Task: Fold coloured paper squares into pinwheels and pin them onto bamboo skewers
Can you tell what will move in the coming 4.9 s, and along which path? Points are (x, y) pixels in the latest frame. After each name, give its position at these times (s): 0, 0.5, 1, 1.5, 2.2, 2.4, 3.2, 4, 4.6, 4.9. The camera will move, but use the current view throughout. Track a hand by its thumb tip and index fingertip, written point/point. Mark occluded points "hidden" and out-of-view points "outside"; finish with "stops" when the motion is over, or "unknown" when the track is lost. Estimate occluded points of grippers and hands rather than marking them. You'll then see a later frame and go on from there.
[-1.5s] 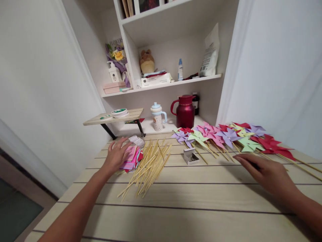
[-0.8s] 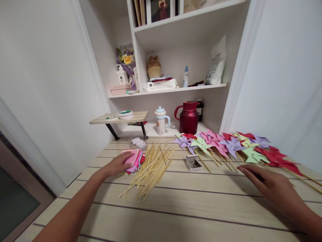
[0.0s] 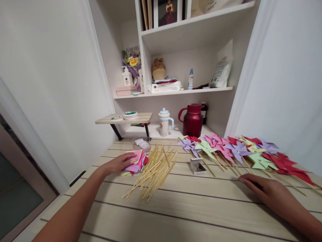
pink paper square: (135, 156) (134, 155) (127, 140) (190, 162) (209, 166) (209, 168) (192, 167) (200, 178) (197, 174) (197, 167)
left hand: (136, 161)/(137, 156) (134, 157)/(135, 155) (130, 139)/(131, 138) (191, 158)/(194, 162) (204, 184)/(208, 172) (179, 158)/(174, 148) (191, 164)/(190, 161) (193, 167)/(193, 169) (189, 163)/(190, 165) (195, 170)/(192, 169)
right hand: (242, 182)/(239, 180) (239, 184)/(236, 185) (242, 178)/(239, 176) (205, 177)/(194, 171) (213, 161)/(210, 154) (213, 162)/(209, 153) (204, 173)/(202, 155) (205, 180)/(200, 159) (206, 181)/(199, 161) (206, 170)/(201, 158)

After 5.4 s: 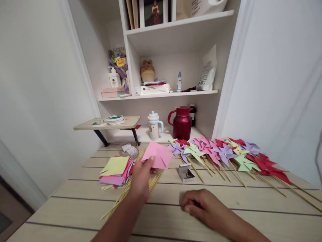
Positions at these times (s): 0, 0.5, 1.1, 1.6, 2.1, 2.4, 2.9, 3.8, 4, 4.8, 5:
pink paper square: (157, 155) (125, 161) (96, 165) stops
yellow paper square: (116, 165) (116, 165) (116, 165) (116, 165) (118, 164) (113, 154) (179, 170) (200, 179) (195, 184) (190, 182) (186, 180)
right hand: (185, 207)/(186, 214) (187, 211)/(185, 215) (187, 211)/(186, 217) (187, 212)/(186, 217) (189, 213)/(186, 217) (187, 206)/(185, 213) (204, 179)/(184, 176) (200, 179)/(197, 165) (194, 185)/(190, 171) (197, 179)/(197, 169) (200, 174)/(198, 166)

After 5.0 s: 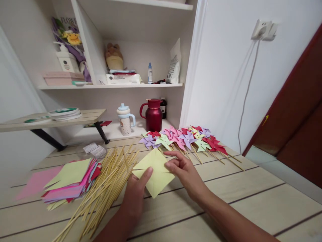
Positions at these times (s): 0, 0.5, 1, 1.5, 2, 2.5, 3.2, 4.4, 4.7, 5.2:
yellow paper square: (154, 172) (143, 165) (148, 168) (152, 167) (154, 166) (154, 167) (162, 170) (166, 161) (159, 169) (158, 171)
left hand: (154, 168)/(153, 159) (139, 161)/(138, 154) (149, 168)/(149, 166) (152, 167)/(155, 161) (157, 169)/(161, 173) (158, 170)/(160, 170) (161, 177)/(162, 185) (164, 175)/(160, 164) (161, 173)/(156, 162) (158, 171)/(157, 166)
right hand: (166, 164)/(165, 156) (162, 182)/(153, 168) (160, 182)/(158, 180) (163, 171)/(166, 176) (164, 169)/(168, 175) (164, 170)/(168, 175) (168, 167)/(170, 145) (168, 162)/(167, 158) (162, 169)/(161, 165) (163, 167)/(161, 169)

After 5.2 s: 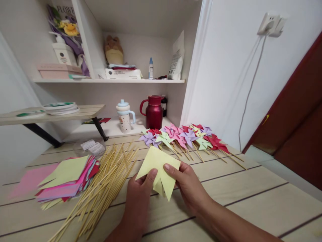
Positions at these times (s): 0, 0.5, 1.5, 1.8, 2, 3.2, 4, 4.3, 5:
yellow paper square: (159, 169) (161, 172) (161, 171) (161, 166) (161, 164) (168, 168) (167, 171) stops
left hand: (159, 169)/(157, 164) (160, 169)/(159, 165) (162, 171)/(164, 175) (162, 170)/(164, 168) (160, 170)/(161, 173) (154, 167)/(160, 166) (159, 171)/(160, 182) (159, 172)/(158, 185) (160, 168)/(161, 168)
right hand: (164, 165)/(162, 167) (174, 166)/(176, 160) (164, 174)/(168, 177) (165, 171)/(168, 174) (167, 169)/(170, 173) (172, 162)/(170, 161) (170, 167)/(167, 167) (170, 167)/(167, 168) (170, 170)/(166, 157)

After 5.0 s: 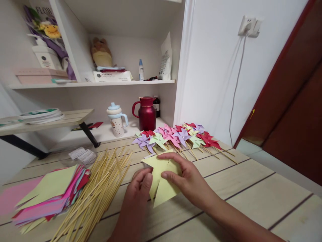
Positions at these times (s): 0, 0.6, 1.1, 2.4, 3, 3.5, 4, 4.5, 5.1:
yellow paper square: (162, 177) (160, 176) (155, 173) (159, 178) (158, 180) (136, 168) (140, 172) (142, 172) (143, 171)
left hand: (152, 173)/(155, 172) (153, 175)/(154, 177) (149, 174)/(150, 178) (152, 174)/(159, 174) (156, 177)/(156, 185) (131, 167)/(138, 167) (134, 169)/(143, 169) (140, 172)/(145, 174) (144, 173)/(144, 174)
right hand: (163, 173)/(158, 160) (163, 170)/(162, 148) (161, 173)/(157, 160) (162, 178)/(158, 178) (159, 180)/(158, 182) (158, 188)/(154, 159) (156, 188)/(148, 180) (153, 192)/(148, 189) (155, 188)/(150, 185)

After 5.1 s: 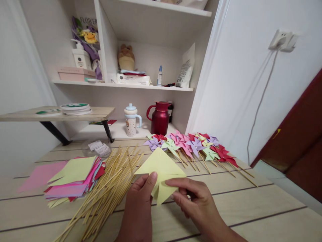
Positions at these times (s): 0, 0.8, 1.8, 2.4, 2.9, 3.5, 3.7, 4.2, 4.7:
yellow paper square: (160, 172) (160, 171) (162, 172) (160, 169) (169, 174) (173, 178) (172, 178) (172, 184) (174, 183)
left hand: (163, 174)/(161, 176) (161, 173)/(162, 179) (161, 177)/(162, 184) (161, 174)/(162, 179) (168, 176)/(166, 184) (169, 179)/(167, 188) (168, 179)/(167, 188) (169, 181)/(168, 190) (170, 180)/(171, 180)
right hand: (170, 192)/(165, 187) (170, 181)/(174, 190) (173, 184)/(178, 194) (177, 178)/(178, 166) (181, 183)/(182, 154) (174, 189)/(172, 189) (173, 187)/(173, 190) (175, 185)/(174, 190) (177, 183)/(174, 185)

